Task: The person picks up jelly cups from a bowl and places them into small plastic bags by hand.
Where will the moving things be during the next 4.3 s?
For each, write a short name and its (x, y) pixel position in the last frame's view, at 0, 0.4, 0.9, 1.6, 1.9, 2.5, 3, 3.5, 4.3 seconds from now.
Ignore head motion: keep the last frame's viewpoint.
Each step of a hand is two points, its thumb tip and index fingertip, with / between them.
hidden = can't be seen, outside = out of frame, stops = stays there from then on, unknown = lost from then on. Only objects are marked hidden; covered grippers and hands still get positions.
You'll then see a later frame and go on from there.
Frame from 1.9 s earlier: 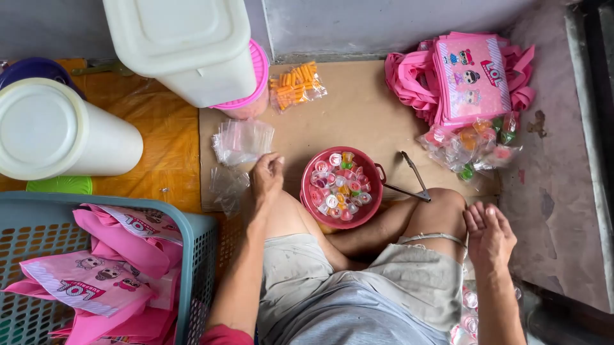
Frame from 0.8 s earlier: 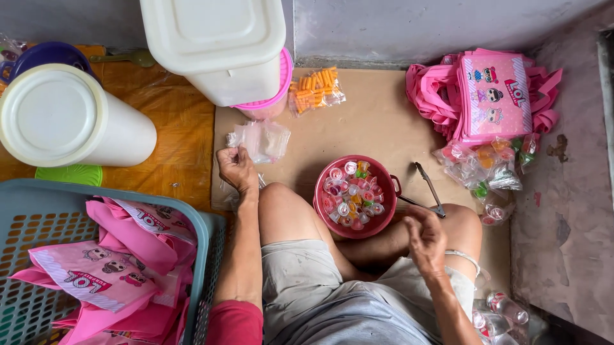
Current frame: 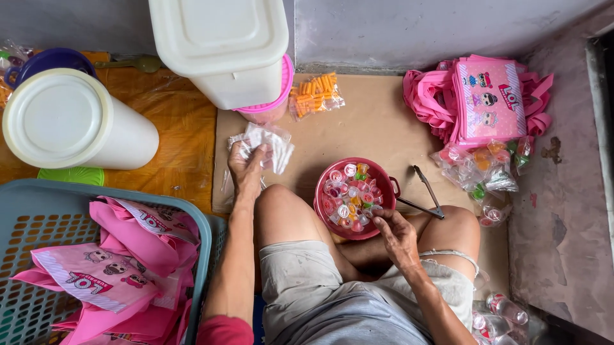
small clear zip bag: (267, 148) (343, 203) (333, 199) (341, 204) (338, 205) (331, 200) (331, 198) (337, 199) (345, 204)
red jelly cup: hidden hidden hidden hidden hidden hidden (375, 205) (338, 200) (340, 209)
left hand: (267, 142)/(258, 143) (356, 211)/(343, 195) (346, 198)/(338, 199) (362, 210)/(354, 206) (370, 219)/(350, 199) (341, 195)/(341, 194) (344, 193)/(342, 191) (357, 205)/(349, 195) (342, 197)/(339, 190)
right hand: (375, 217)/(373, 210) (366, 214)/(371, 206) (357, 224)/(368, 222) (354, 219)/(360, 213) (355, 217)/(355, 206) (381, 204)/(376, 201) (379, 209)/(379, 207) (351, 207)/(355, 209) (358, 219)/(352, 218)

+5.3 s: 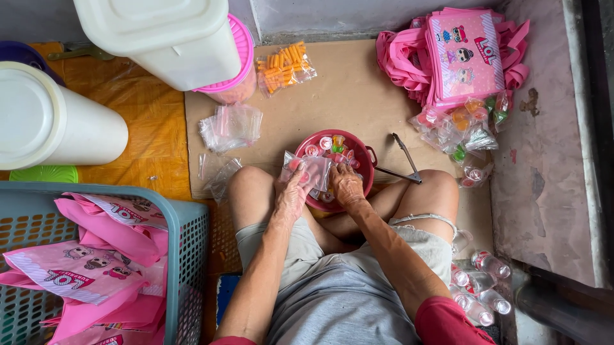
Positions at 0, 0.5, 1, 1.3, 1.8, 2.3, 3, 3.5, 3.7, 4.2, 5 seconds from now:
orange jelly cup: hidden (334, 179) (329, 170) (330, 172) (330, 173) (314, 170) (304, 164) (305, 165) (305, 164) (309, 165) (310, 168)
orange jelly cup: hidden hidden hidden hidden hidden hidden hidden hidden hidden (332, 173) (316, 180)
right hand: (335, 181)/(332, 170) (337, 184)/(336, 179) (335, 176)/(337, 171) (336, 178)/(338, 173) (336, 178)/(338, 173) (317, 175)/(320, 168) (331, 168)/(325, 160) (330, 188)/(328, 178) (337, 187)/(331, 180) (337, 174)/(337, 167) (327, 184)/(325, 180)

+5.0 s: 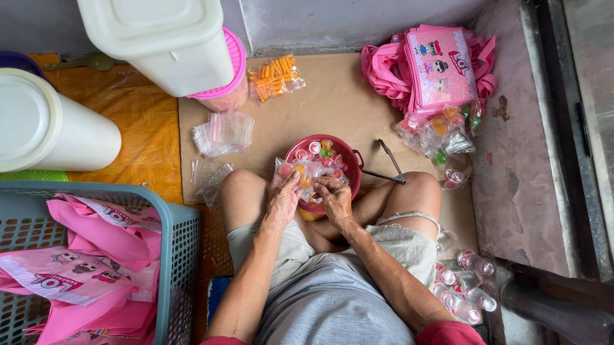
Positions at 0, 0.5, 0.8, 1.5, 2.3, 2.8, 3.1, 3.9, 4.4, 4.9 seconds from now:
small clear zip bag: (299, 175) (307, 178) (312, 179) (322, 195) stops
orange jelly cup: (299, 170) (305, 176) (305, 178) (318, 199) (318, 198) hidden hidden hidden hidden hidden
orange jelly cup: (305, 180) (313, 186) (318, 189) (330, 198) (328, 198) hidden hidden hidden hidden hidden
left hand: (300, 173)/(293, 170) (312, 184)/(302, 172) (308, 181)/(303, 171) (320, 184)/(322, 183) (323, 182)/(326, 180) (328, 185)/(329, 183) (319, 186)/(320, 187) (322, 190)/(314, 181) (315, 190)/(306, 182) (318, 187)/(311, 177)
right hand: (315, 184)/(314, 181) (310, 185)/(310, 188) (318, 189)/(315, 189) (334, 183)/(338, 176) (332, 182)/(340, 175) (329, 185)/(337, 177) (328, 187)/(335, 179) (327, 188)/(336, 184) (337, 184)/(347, 182) (326, 189)/(335, 181)

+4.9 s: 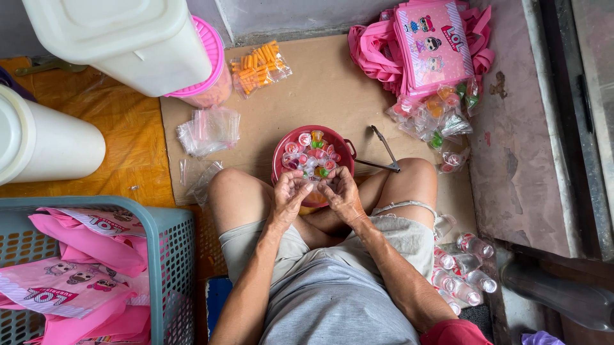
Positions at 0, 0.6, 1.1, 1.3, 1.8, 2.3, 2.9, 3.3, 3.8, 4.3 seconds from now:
small clear zip bag: (315, 194) (316, 197) (318, 195) (318, 193) (322, 189) (449, 123) stops
small clear zip bag: hidden hidden hidden hidden hidden hidden (220, 123) (195, 122) (298, 182) (284, 175)
left hand: (310, 184)/(302, 173) (311, 185)/(311, 187) (310, 180)/(314, 183) (310, 180)/(308, 184) (297, 169)/(304, 175) (236, 134)/(235, 133) (223, 134)/(222, 132) (197, 127)/(192, 126) (298, 181)/(293, 176) (297, 171)/(289, 175)
right hand: (319, 185)/(328, 176) (325, 185)/(334, 178) (332, 177)/(344, 175) (333, 175)/(343, 173) (316, 193)/(321, 187) (457, 178)/(450, 176) (454, 204)/(450, 202) (400, 187)/(408, 178) (320, 184)/(325, 177) (338, 175)/(337, 170)

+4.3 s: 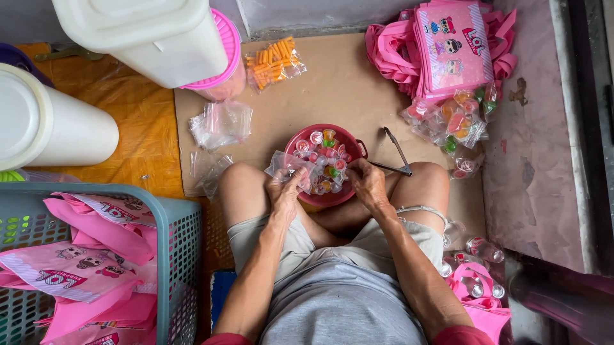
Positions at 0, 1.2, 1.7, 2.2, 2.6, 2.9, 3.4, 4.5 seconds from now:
clear whitish jelly cup: hidden hidden hidden (324, 166) (307, 165) (298, 165) (286, 165) (281, 163)
left hand: (305, 167)/(298, 170) (315, 170)/(306, 166) (306, 165)/(290, 159) (303, 167)/(294, 159) (308, 167)/(296, 160) (311, 167)/(298, 156) (309, 169)/(299, 159) (299, 164)/(291, 158)
right hand: (346, 172)/(346, 168) (313, 177)/(314, 171) (306, 185)/(311, 186) (320, 167)/(331, 161) (320, 171)/(327, 162) (314, 173)/(313, 164) (318, 178)/(313, 174) (341, 172)/(336, 169)

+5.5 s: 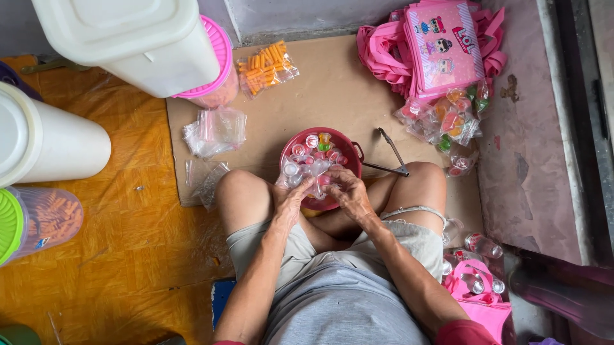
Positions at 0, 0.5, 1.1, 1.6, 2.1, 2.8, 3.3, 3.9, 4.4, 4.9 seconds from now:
small clear zip bag: (304, 175) (300, 174) (301, 174) (296, 172) (297, 172) (300, 172) (303, 173) (318, 183) (326, 190) (325, 187)
red jelly cup: (323, 180) (315, 175) (304, 173) (296, 166) (297, 166) (300, 167) (301, 170) hidden hidden hidden
left hand: (319, 175)/(305, 164) (302, 170)/(294, 163) (303, 170)/(296, 164) (297, 169)/(294, 165) (298, 168)/(295, 164) (299, 169)/(294, 166) (299, 169)/(295, 163) (319, 178)/(315, 171) (323, 182)/(324, 185) (318, 181)/(319, 181)
right hand: (322, 189)/(325, 176) (318, 180)/(322, 173) (315, 182)/(312, 182) (332, 158)/(332, 153) (336, 169)/(337, 158) (316, 181)/(319, 175) (321, 184)/(313, 182) (330, 181)/(331, 181) (333, 184)/(340, 175) (336, 180)/(343, 171)

